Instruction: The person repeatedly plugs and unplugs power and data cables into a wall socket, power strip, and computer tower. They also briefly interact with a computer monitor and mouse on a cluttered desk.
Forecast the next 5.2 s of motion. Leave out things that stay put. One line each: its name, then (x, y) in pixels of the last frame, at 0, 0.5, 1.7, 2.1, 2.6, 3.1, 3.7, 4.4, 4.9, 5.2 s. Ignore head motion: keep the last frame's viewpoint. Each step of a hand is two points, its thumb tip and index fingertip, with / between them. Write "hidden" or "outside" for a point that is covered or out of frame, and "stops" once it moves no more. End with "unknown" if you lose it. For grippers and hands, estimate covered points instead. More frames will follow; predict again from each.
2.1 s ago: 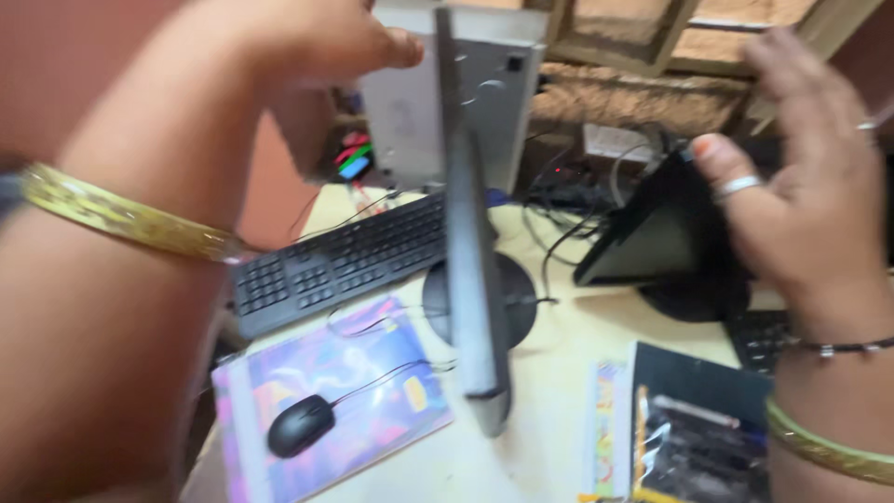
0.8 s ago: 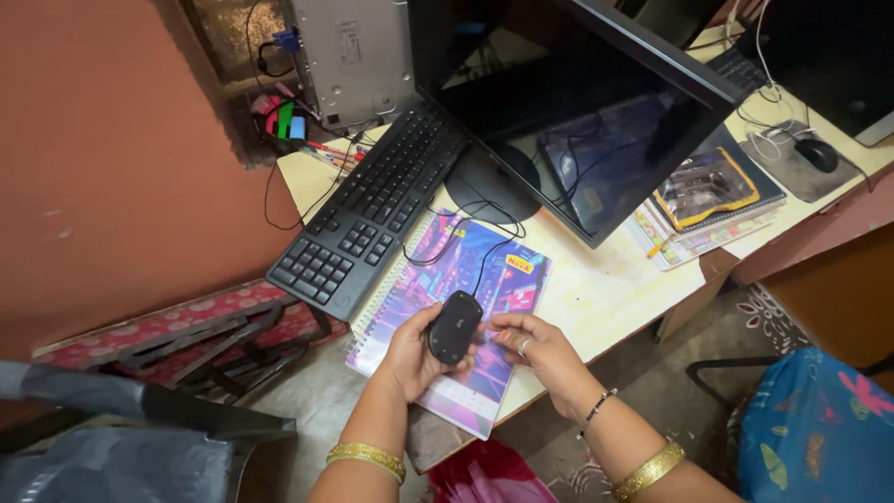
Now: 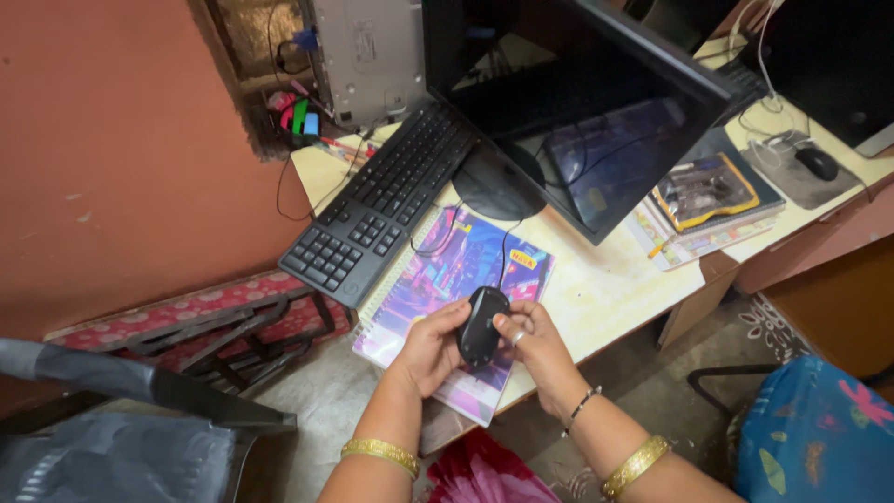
black wired mouse: (483, 326) (484, 320) (465, 333) (455, 335) (455, 335) (455, 335) hidden hidden hidden hidden
left hand: (463, 307)/(487, 299) (486, 308)/(488, 288) (476, 319)/(445, 286) (448, 187)/(420, 162) (480, 98)/(439, 70) (473, 28)/outside outside (411, 20)/outside (416, 25)/outside (416, 25)/outside
right hand: (499, 320)/(502, 312) (501, 313)/(496, 311) (553, 304)/(539, 300) (671, 223)/(649, 219) (702, 127)/(666, 118) (673, 20)/(637, 7) outside (448, 20)/(449, 17) (440, 20)/(443, 20) (436, 15)/(432, 23)

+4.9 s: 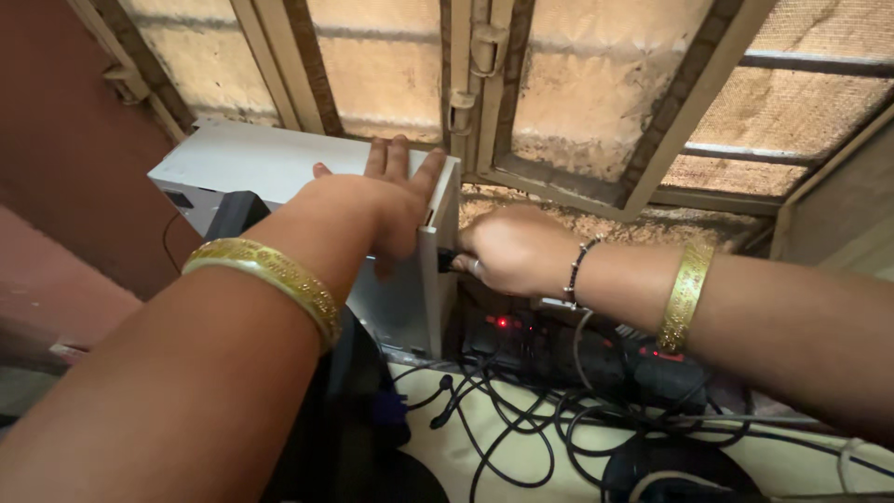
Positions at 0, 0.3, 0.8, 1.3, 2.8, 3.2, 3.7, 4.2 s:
left hand: (387, 273)/(435, 148) (388, 272)/(436, 146) (384, 254)/(438, 148) (387, 268)/(441, 142) (404, 268)/(433, 145) stops
right hand: (454, 267)/(476, 260) (456, 256)/(464, 255) (482, 282)/(472, 273) (463, 277)/(469, 263) (457, 198)/(466, 173) (458, 201)/(466, 177) (463, 194)/(465, 173) (465, 193)/(466, 173)

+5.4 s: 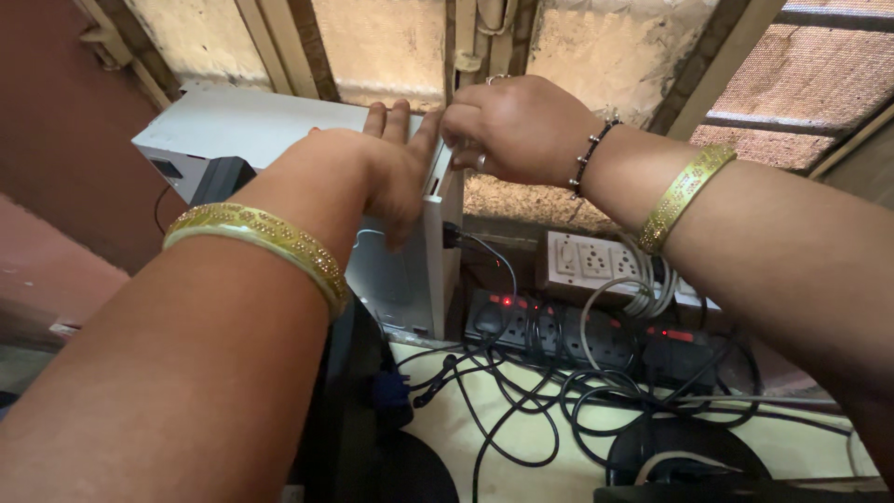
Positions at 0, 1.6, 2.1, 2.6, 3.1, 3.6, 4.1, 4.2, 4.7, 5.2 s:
black monitor with round base: (342, 398) (342, 398) (342, 398) (342, 398) (342, 398) (405, 356) (395, 409) (400, 417) outside outside

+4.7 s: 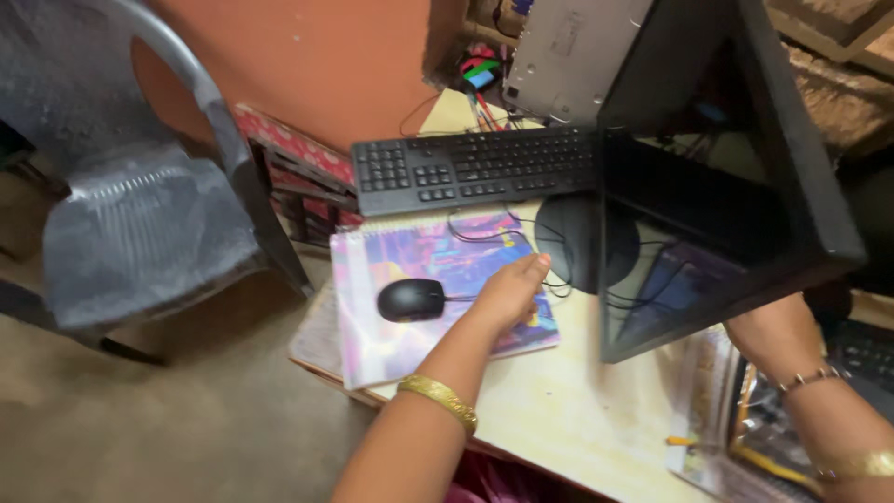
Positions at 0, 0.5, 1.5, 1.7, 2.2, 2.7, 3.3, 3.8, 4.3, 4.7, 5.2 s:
black wired mouse: (411, 300) (423, 294) (483, 308) (508, 320) (505, 329) hidden hidden hidden hidden hidden hidden
left hand: (546, 259)/(543, 258) (436, 318)/(434, 273) (485, 347)/(478, 290) (493, 358)/(516, 304) (451, 298)/(452, 268) (449, 195)/(450, 161) outside outside outside outside outside
right hand: (716, 293)/(725, 298) (557, 390)/(559, 382) (499, 321)/(490, 318) (533, 316)/(514, 307) (492, 316)/(517, 311) (540, 311)/(531, 272) outside outside outside outside outside

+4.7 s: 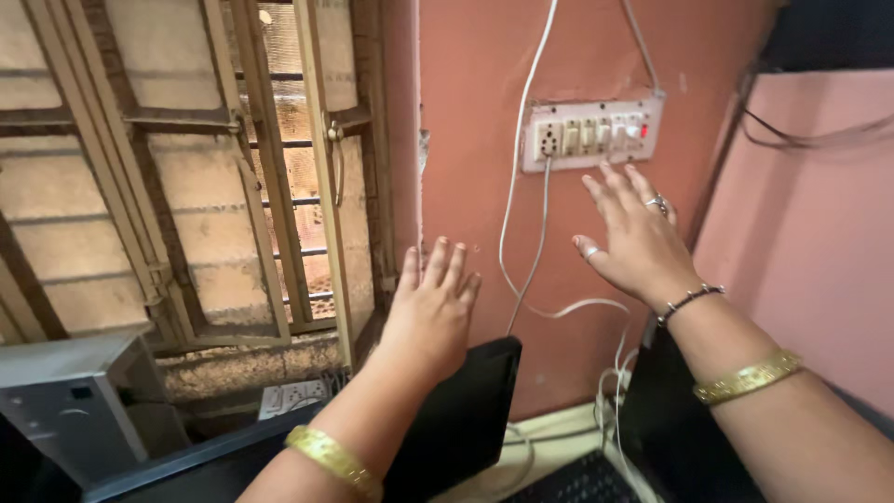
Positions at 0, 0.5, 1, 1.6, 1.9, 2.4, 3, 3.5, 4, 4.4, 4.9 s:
left hand: (455, 320)/(470, 271) (457, 262)/(465, 214) (471, 246)/(469, 198) (478, 249)/(472, 198) (478, 248)/(471, 198) (480, 249)/(472, 199) (478, 248)/(471, 200) (481, 248)/(473, 199) (478, 247)/(475, 199) (477, 245)/(475, 200) (415, 313)/(413, 262)
right hand: (577, 245)/(591, 179) (573, 205)/(563, 164) (575, 179)/(591, 152) (550, 198)/(554, 162) (548, 197)/(557, 153) (552, 194)/(557, 152) (547, 195)/(566, 169) (581, 143)/(587, 122) (582, 137)/(585, 118) (579, 144)/(586, 121) (522, 215)/(531, 172)

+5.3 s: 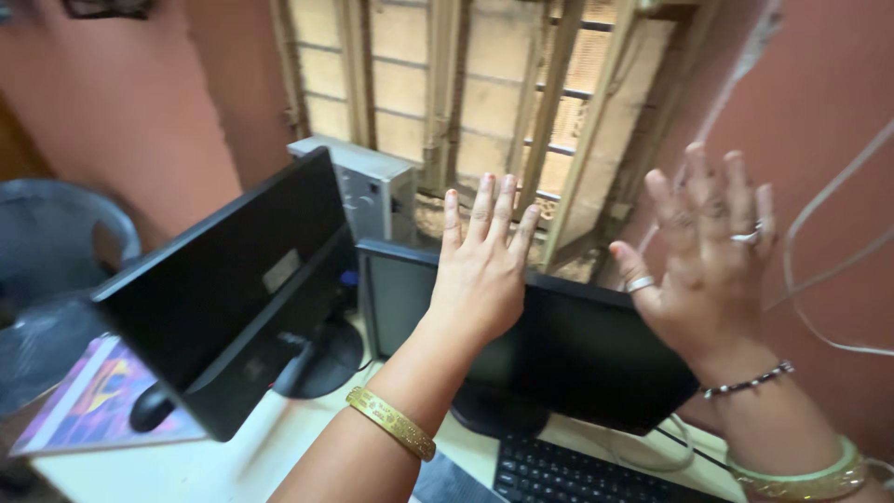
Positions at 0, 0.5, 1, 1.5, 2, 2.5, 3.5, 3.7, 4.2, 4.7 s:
left hand: (511, 264)/(531, 205) (355, 312)/(375, 254) (94, 296)/(65, 229) (123, 350)/(101, 296) (153, 373)/(143, 321) (183, 362)/(174, 307) (414, 216)/(434, 197) (431, 267)/(461, 240) (486, 327)/(490, 331) (475, 360)/(490, 363)
right hand: (614, 250)/(649, 171) (454, 315)/(459, 239) (293, 373)/(294, 293) (235, 392)/(245, 315) (285, 408)/(307, 333) (323, 425)/(351, 353) (533, 305)/(552, 267) (573, 326)/(590, 291) (686, 407)/(692, 362) (674, 407)/(683, 367)

